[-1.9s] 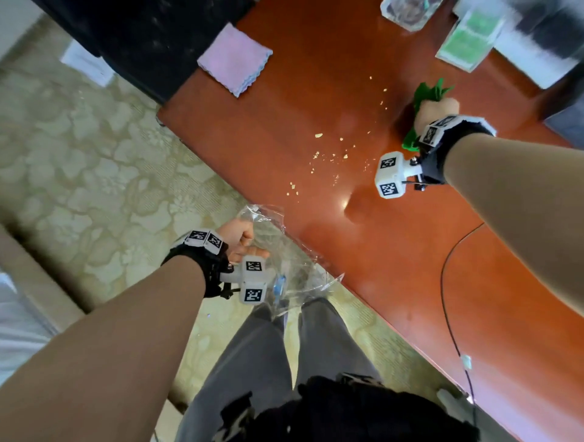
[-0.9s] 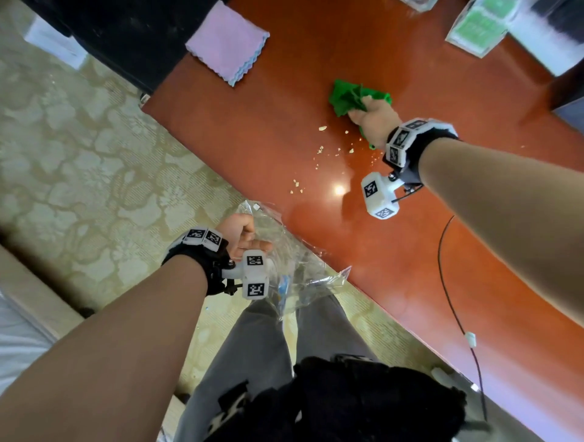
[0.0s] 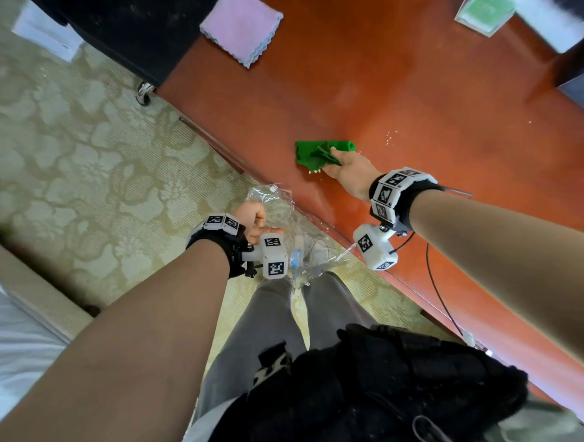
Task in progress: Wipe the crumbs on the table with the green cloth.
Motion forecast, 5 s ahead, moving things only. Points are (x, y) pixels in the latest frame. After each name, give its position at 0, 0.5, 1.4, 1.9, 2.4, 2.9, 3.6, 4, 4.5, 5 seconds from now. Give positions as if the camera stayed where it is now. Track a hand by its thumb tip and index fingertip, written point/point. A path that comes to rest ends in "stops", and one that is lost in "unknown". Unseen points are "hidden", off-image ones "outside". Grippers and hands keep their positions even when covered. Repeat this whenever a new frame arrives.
green cloth: (321, 153) (312, 210) (392, 152) (435, 104) (353, 157) (335, 239) (367, 210) (345, 233) (315, 235) (305, 232)
clear plastic bag: (299, 237) (302, 240) (298, 240) (302, 237) (308, 239) (302, 249) (286, 269) (294, 261) (285, 254) (291, 254)
pale crumbs: (315, 171) (317, 191) (320, 224) (320, 224) (320, 224) (320, 224) (320, 224) (320, 224) hidden hidden
left hand: (257, 223)/(252, 218) (263, 222)/(260, 219) (262, 228)/(257, 228) (262, 227)/(257, 225) (269, 230)/(264, 226) (267, 240)/(265, 243) (253, 268)/(255, 267) (267, 259)/(271, 257) (270, 252)/(266, 251) (279, 245)/(276, 247)
right hand: (325, 165)/(330, 149) (320, 218)/(312, 217) (399, 138)/(396, 141) (445, 95)/(439, 89) (355, 167)/(357, 156) (344, 229)/(344, 227) (375, 209)/(368, 201) (352, 252)/(351, 250) (321, 265)/(321, 236) (312, 250)/(310, 236)

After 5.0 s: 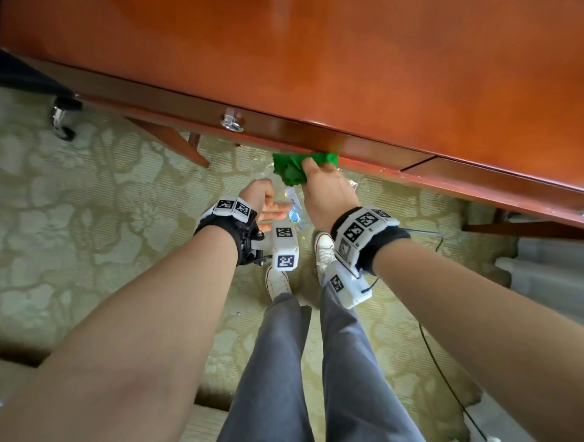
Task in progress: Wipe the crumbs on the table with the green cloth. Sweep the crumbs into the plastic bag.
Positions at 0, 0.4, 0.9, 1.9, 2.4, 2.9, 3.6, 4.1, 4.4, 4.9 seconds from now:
green cloth: (297, 166) (325, 180) (355, 209) outside outside outside outside outside outside outside
clear plastic bag: (292, 202) (294, 202) (296, 220) (53, 100) outside outside outside outside outside outside
left hand: (272, 199)/(269, 201) (277, 204)/(271, 204) (261, 245)/(253, 247) unknown
right hand: (317, 186)/(306, 170) (346, 194)/(337, 187) (366, 185)/(357, 186) outside outside outside outside outside outside outside

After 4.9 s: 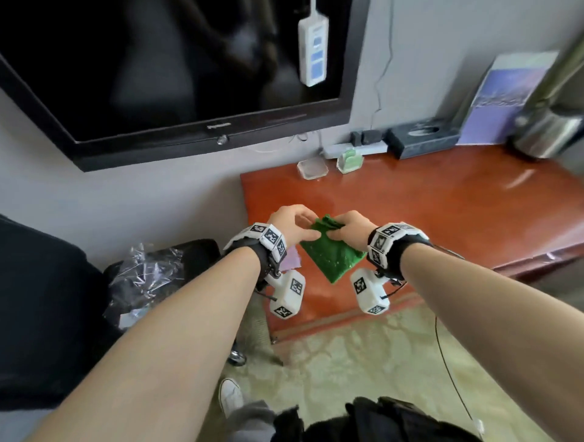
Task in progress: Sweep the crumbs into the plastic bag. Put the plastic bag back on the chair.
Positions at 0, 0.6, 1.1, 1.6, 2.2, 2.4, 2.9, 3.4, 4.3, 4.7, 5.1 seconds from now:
green cloth: (330, 251) (407, 242) (417, 204) (421, 193) (410, 181) (424, 183) (416, 180) (405, 228) (390, 221) (389, 230) (384, 230)
left hand: (318, 237)/(318, 224) (399, 211)/(394, 209) (401, 175)/(394, 177) (405, 165)/(395, 168) (394, 155)/(388, 157) (393, 157)/(397, 155) (392, 166)/(397, 172) (376, 208)/(376, 214) (375, 232)/(373, 230) (368, 253)/(372, 250) (346, 242)/(329, 223)
right hand: (328, 234)/(326, 233) (405, 229)/(402, 220) (435, 195)/(427, 185) (435, 192)/(438, 187) (435, 165)/(438, 161) (436, 159)/(439, 154) (429, 162)/(425, 156) (409, 201)/(410, 197) (416, 218)/(409, 218) (417, 228)/(403, 231) (389, 243)/(379, 225)

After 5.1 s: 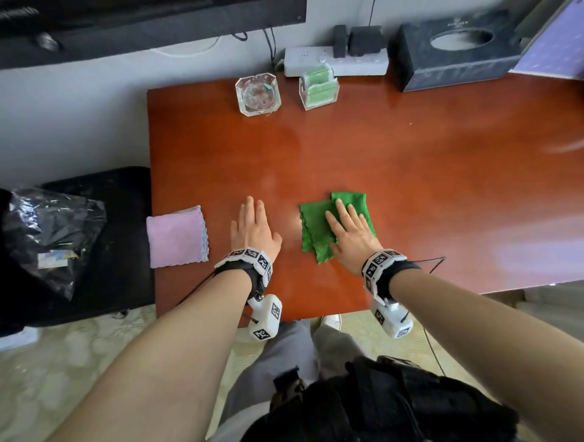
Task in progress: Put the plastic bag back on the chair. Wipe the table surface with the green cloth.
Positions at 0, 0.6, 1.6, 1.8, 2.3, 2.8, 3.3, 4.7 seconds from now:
green cloth: (332, 221) (346, 213) (521, 202) (525, 203) (514, 210) outside (548, 150) (448, 138)
left hand: (274, 232)/(257, 200) (276, 221)/(246, 202) (396, 223)/(388, 188) (393, 227)/(388, 189) (403, 200)/(391, 187) (483, 195)/(456, 158) (485, 203)/(456, 160) (359, 199)/(339, 170)
right hand: (333, 243)/(329, 211) (338, 235)/(335, 203) (501, 221)/(513, 192) (498, 220)/(514, 192) (494, 229)/(505, 195) outside (530, 174)/(531, 142) (437, 159)/(434, 132)

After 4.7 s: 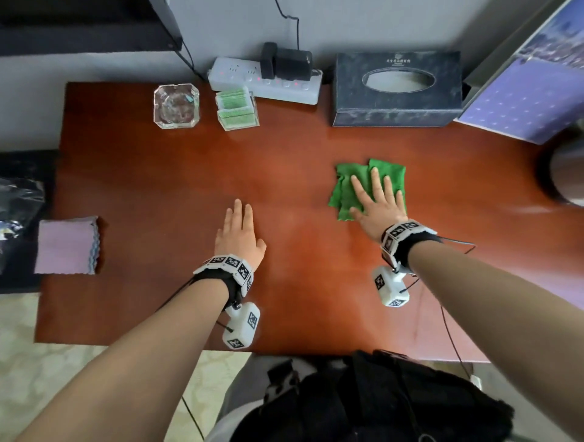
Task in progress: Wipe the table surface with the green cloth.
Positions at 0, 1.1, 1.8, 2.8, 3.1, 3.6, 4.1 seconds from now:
green cloth: (368, 188) (311, 197) (162, 262) (322, 339) (382, 344) (315, 342) (180, 329)
left hand: (259, 238)/(246, 204) (152, 267)/(135, 237) (124, 299)/(118, 263) (228, 360)/(209, 323) (233, 372)/(219, 329) (209, 367)/(208, 331) (97, 367)/(77, 330)
right hand: (353, 208)/(355, 177) (284, 214)/(294, 186) (155, 289)/(143, 264) (308, 364)/(304, 333) (360, 360)/(368, 330) (282, 357)/(295, 326) (155, 361)/(158, 324)

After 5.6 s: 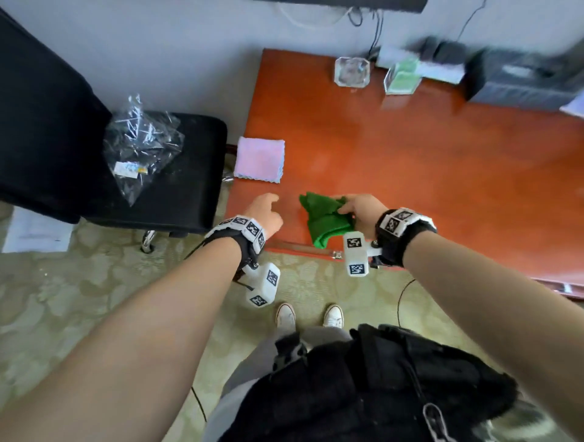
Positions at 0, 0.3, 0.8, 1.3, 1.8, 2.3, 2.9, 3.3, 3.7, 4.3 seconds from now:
green cloth: (326, 217) (339, 183) (344, 175) (343, 201) (376, 176) (345, 215) (290, 210) (405, 227) (376, 224) (537, 261)
left hand: (272, 224)/(277, 197) (316, 195)/(323, 197) (321, 178)/(331, 161) (326, 191)/(332, 191) (289, 210)/(290, 191) (272, 256)/(279, 215) (258, 265)/(271, 220) (259, 264)/(273, 221) (270, 263)/(272, 221) (392, 272)/(401, 225)
right hand: (338, 216)/(331, 206) (365, 191)/(342, 169) (373, 199)/(355, 169) (348, 196)/(356, 187) (380, 186)/(377, 173) (345, 220)/(350, 210) (277, 236)/(284, 207) (389, 248)/(407, 223) (354, 241)/(371, 220) (525, 284)/(533, 254)

